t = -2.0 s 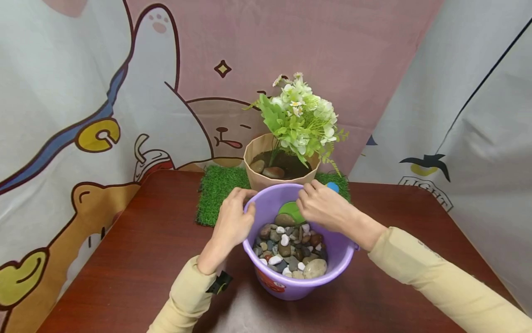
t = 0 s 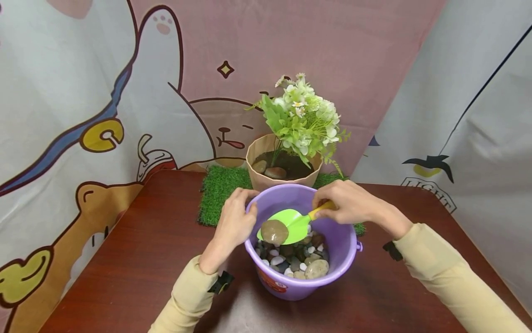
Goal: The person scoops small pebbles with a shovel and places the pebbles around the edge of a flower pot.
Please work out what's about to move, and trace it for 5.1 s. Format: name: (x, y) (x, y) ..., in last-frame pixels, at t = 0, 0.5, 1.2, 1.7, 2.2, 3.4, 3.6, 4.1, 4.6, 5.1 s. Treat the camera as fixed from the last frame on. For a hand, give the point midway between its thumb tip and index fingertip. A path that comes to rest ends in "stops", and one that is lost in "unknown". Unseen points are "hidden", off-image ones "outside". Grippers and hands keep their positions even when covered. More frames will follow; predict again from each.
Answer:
green toy shovel with yellow and blue handle: (299, 222) (301, 220) (309, 193) (314, 174) (310, 166) (324, 175) (325, 188) (319, 220) (315, 222) (315, 226)
large olive-brown oval pebble: (274, 232) (275, 228) (282, 189) (289, 168) (290, 162) (284, 167) stops
right hand: (321, 215) (322, 214) (331, 193) (338, 178) (334, 167) (351, 181) (356, 193) (348, 217) (339, 215) (338, 212)

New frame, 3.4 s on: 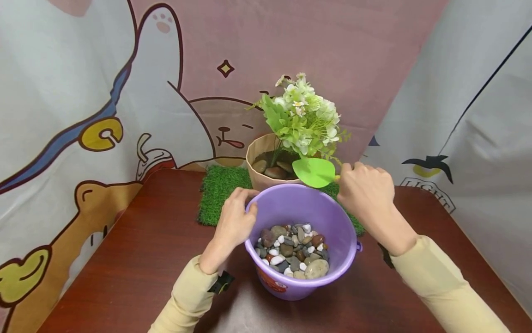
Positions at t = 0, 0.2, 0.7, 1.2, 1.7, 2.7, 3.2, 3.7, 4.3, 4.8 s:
green toy shovel with yellow and blue handle: (324, 175) (325, 188) (320, 220) (315, 222) (315, 226) (312, 226) (299, 226) (290, 234) stops
right hand: (351, 181) (356, 193) (348, 217) (339, 215) (338, 212) (334, 215) (325, 216) (313, 221) (314, 233) (312, 231)

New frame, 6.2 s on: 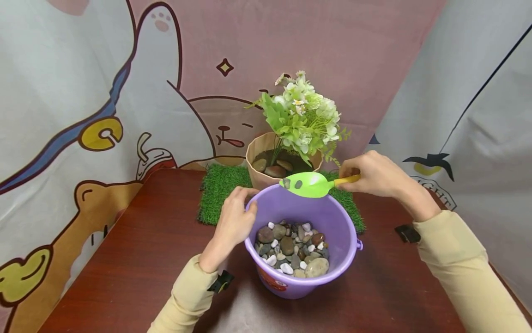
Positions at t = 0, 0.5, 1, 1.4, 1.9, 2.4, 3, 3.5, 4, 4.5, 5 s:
green toy shovel with yellow and blue handle: (320, 185) (320, 165) (317, 161) (320, 168) (312, 203) (306, 228) (300, 228) (291, 230) (296, 225) (310, 206) (325, 179)
round purplish-brown pebble: (265, 235) (265, 235) (265, 235) (265, 235) (265, 235) (265, 235) (265, 235) (263, 234) (263, 227) (279, 204) (295, 172)
few small gray pebbles: (293, 184) (297, 164) hidden hidden hidden hidden hidden hidden hidden hidden hidden
right hand: (346, 186) (345, 167) (343, 160) (348, 169) (340, 199) (330, 220) (322, 221) (313, 228) (319, 222) (338, 206) (350, 180)

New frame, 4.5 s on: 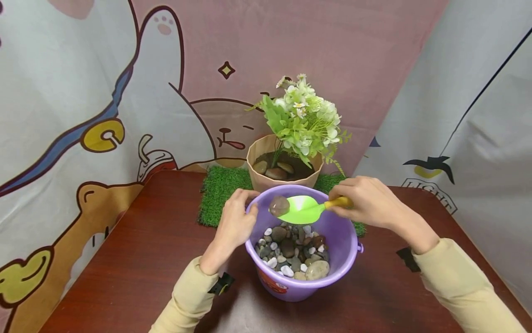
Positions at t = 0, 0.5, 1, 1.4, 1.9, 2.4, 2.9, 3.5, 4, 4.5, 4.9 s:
green toy shovel with yellow and blue handle: (311, 208) (326, 181) (331, 172) (334, 169) (332, 180) (318, 210) (300, 227) (280, 230) (291, 233) stops
round purplish-brown pebble: (279, 206) (295, 174) (300, 169) (292, 176) stops
right hand: (338, 208) (350, 182) (353, 170) (363, 170) (360, 181) (346, 206) (320, 216) (297, 228) (308, 222) stops

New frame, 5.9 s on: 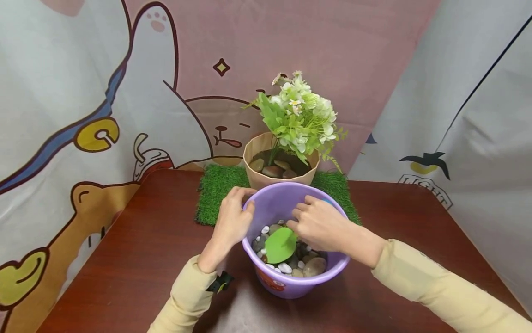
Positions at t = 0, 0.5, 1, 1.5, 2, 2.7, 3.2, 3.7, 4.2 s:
green toy shovel with yellow and blue handle: (287, 240) (286, 243) (287, 236) (289, 231) (295, 225) (301, 218) (306, 197) (321, 178) (331, 170)
scoop of small mixed-color pebbles: hidden (264, 250) (264, 247) (264, 243) (270, 235) (275, 226) (277, 198) (294, 174) (309, 168)
right hand: (304, 229) (304, 237) (305, 229) (307, 225) (314, 219) (320, 214) (327, 198) (340, 180) (352, 172)

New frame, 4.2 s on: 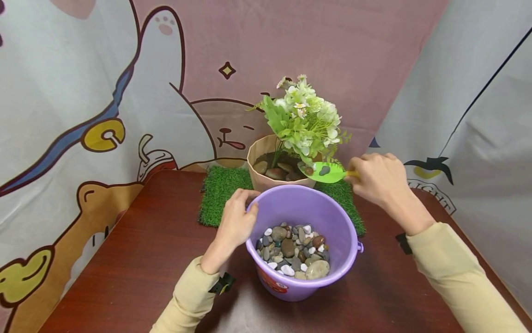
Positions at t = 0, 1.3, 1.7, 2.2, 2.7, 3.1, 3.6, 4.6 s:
green toy shovel with yellow and blue handle: (335, 173) (337, 163) (337, 161) (336, 157) (336, 161) (328, 179) (319, 198) (316, 237)
right hand: (356, 175) (357, 167) (362, 164) (362, 160) (362, 165) (355, 187) (346, 204) (341, 227)

